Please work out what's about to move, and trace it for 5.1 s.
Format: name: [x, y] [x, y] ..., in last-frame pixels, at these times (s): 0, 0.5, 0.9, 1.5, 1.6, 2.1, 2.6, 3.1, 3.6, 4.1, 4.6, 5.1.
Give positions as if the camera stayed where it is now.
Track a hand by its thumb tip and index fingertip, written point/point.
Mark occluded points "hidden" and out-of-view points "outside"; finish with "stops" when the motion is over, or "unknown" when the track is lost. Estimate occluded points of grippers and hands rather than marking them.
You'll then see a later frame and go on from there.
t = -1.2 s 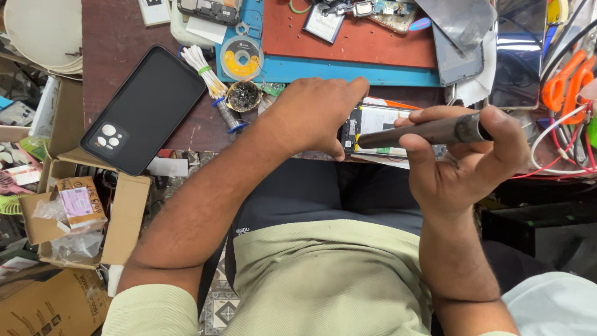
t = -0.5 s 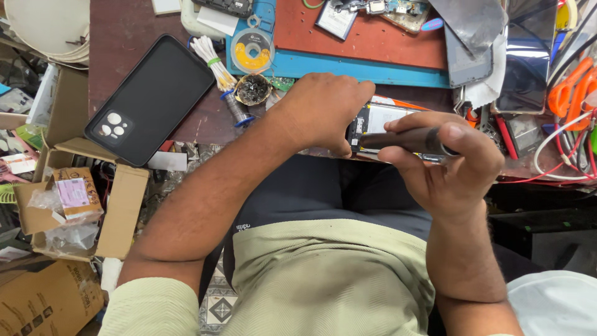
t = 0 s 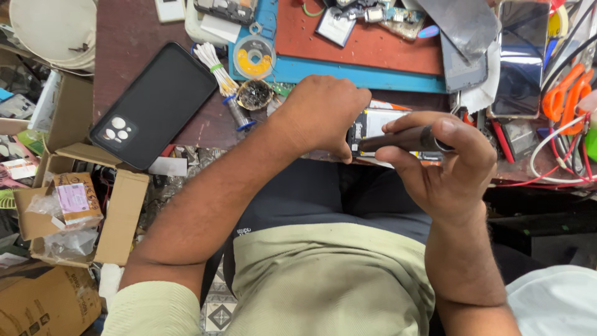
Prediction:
grey electric screwdriver: [409, 139] [477, 129] [470, 147] [385, 152] [387, 152] [385, 154] [388, 153] [399, 149] [399, 148] [473, 144] [541, 141] [499, 149]
left hand: [341, 161]/[349, 112] [359, 153]/[371, 121] [372, 112]/[370, 112] [370, 119]/[361, 120] [369, 117]/[361, 119] [370, 118]/[360, 118] [373, 118]/[359, 117] [343, 131]/[344, 129] [351, 133]/[353, 127] [351, 145]/[359, 138] [319, 41]/[327, 42] [333, 51]/[324, 50]
right hand: [379, 153]/[443, 122] [456, 134]/[560, 127] [457, 148]/[560, 143] [364, 171]/[414, 138] [362, 168]/[413, 134] [365, 174]/[410, 141] [367, 172]/[423, 142] [374, 169]/[437, 137] [376, 166]/[442, 138] [447, 158]/[558, 138] [540, 136]/outside [489, 152]/[583, 142]

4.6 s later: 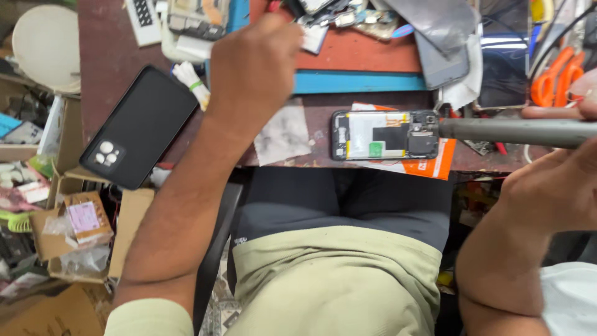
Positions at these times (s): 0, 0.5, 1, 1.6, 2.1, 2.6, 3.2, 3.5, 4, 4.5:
grey electric screwdriver: [527, 132] [507, 140] [422, 104] [364, 101] [515, 110] [563, 142] [509, 45] [493, 42] [525, 36] [525, 36]
opened smartphone with exposed battery: [384, 135] [384, 135] [384, 135] [384, 135] [386, 131] [418, 133] [389, 137] [381, 138] [405, 148] [410, 138]
left hand: [293, 49]/[301, 49] [308, 58]/[299, 58] [336, 116]/[335, 110] [337, 115]/[338, 109] [337, 139]/[337, 115] [366, 171]/[390, 99] [348, 167]/[367, 113] [347, 167]/[367, 115] [348, 170]/[382, 126] [374, 173]/[415, 89]
right hand: [525, 127]/outside [469, 148]/[564, 132] [381, 130]/[462, 98] [347, 135]/[406, 92] [498, 122]/outside [521, 128]/[569, 86] [472, 49]/[512, 2] [468, 31]/outside [444, 155]/[461, 134] [419, 156]/[417, 132]

